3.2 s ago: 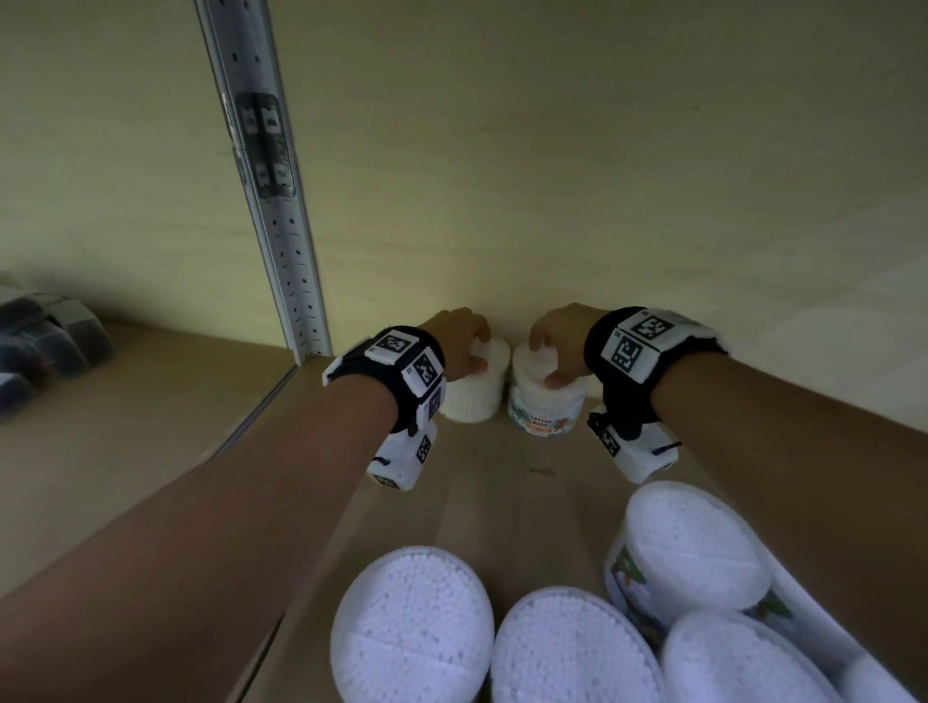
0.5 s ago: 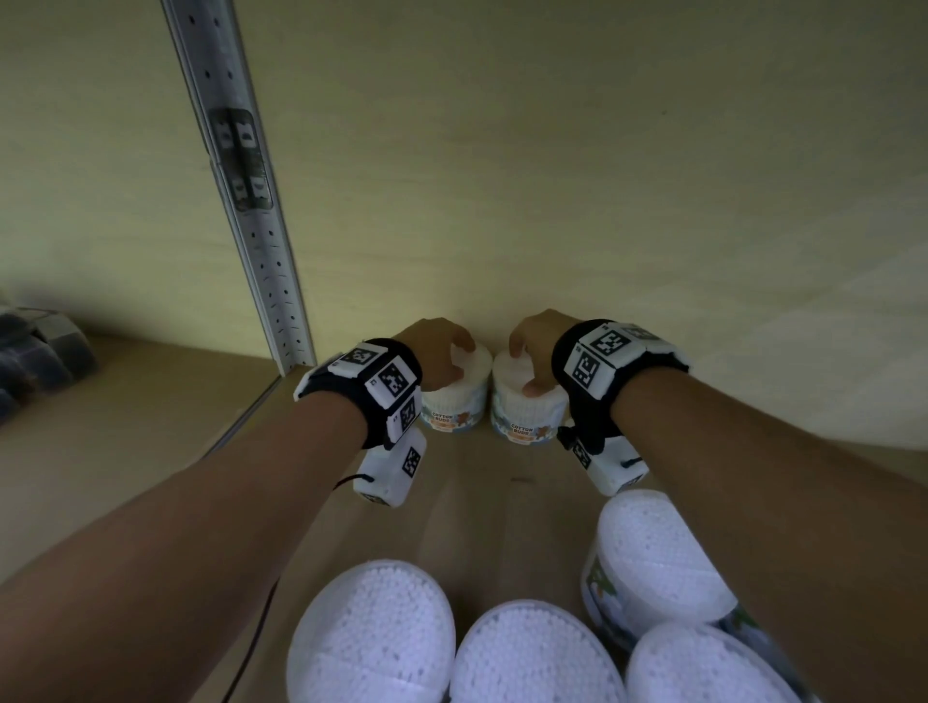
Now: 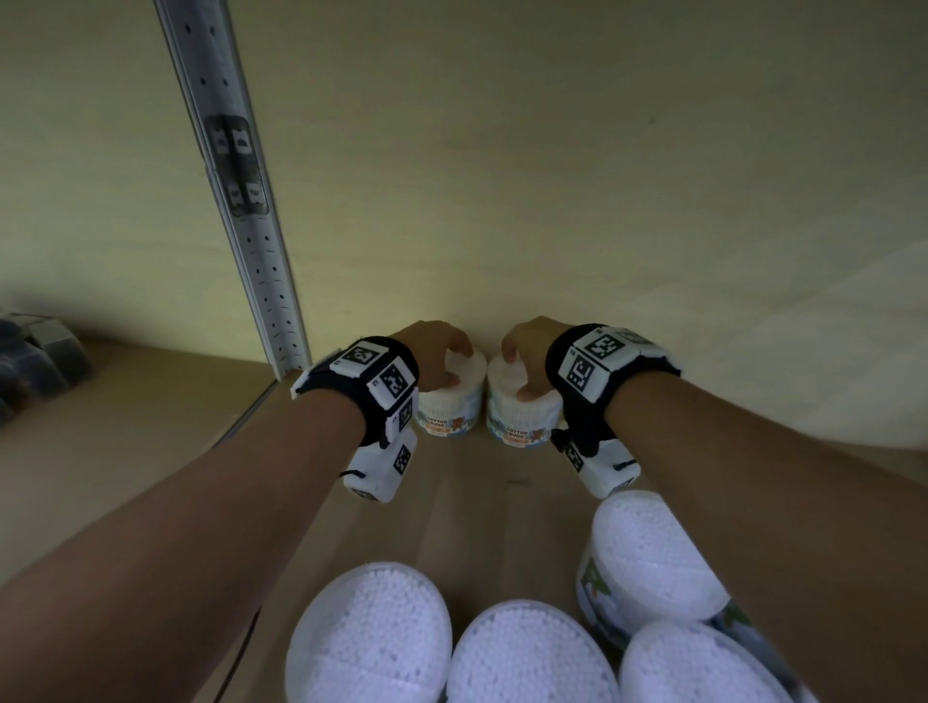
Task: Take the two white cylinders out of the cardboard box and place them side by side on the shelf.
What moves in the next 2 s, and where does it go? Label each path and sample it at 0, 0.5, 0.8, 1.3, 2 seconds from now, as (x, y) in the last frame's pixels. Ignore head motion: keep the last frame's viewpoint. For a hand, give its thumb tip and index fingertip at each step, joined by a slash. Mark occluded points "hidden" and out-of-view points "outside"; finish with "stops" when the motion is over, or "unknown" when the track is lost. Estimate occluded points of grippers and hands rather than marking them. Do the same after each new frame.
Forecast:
white cotton swab tub: (451, 400) (439, 451) (424, 501) (427, 537) (578, 602)
white cotton swab tub: (522, 406) (523, 460) (515, 490) (516, 529) (691, 616)
left hand: (458, 375)/(468, 347) (452, 424)/(467, 386) (437, 482)/(453, 429) (425, 531)/(446, 466) (588, 591)/(575, 512)
right hand: (525, 388)/(517, 349) (525, 438)/(516, 395) (492, 489)/(500, 431) (513, 578)/(496, 496) (730, 658)/(707, 593)

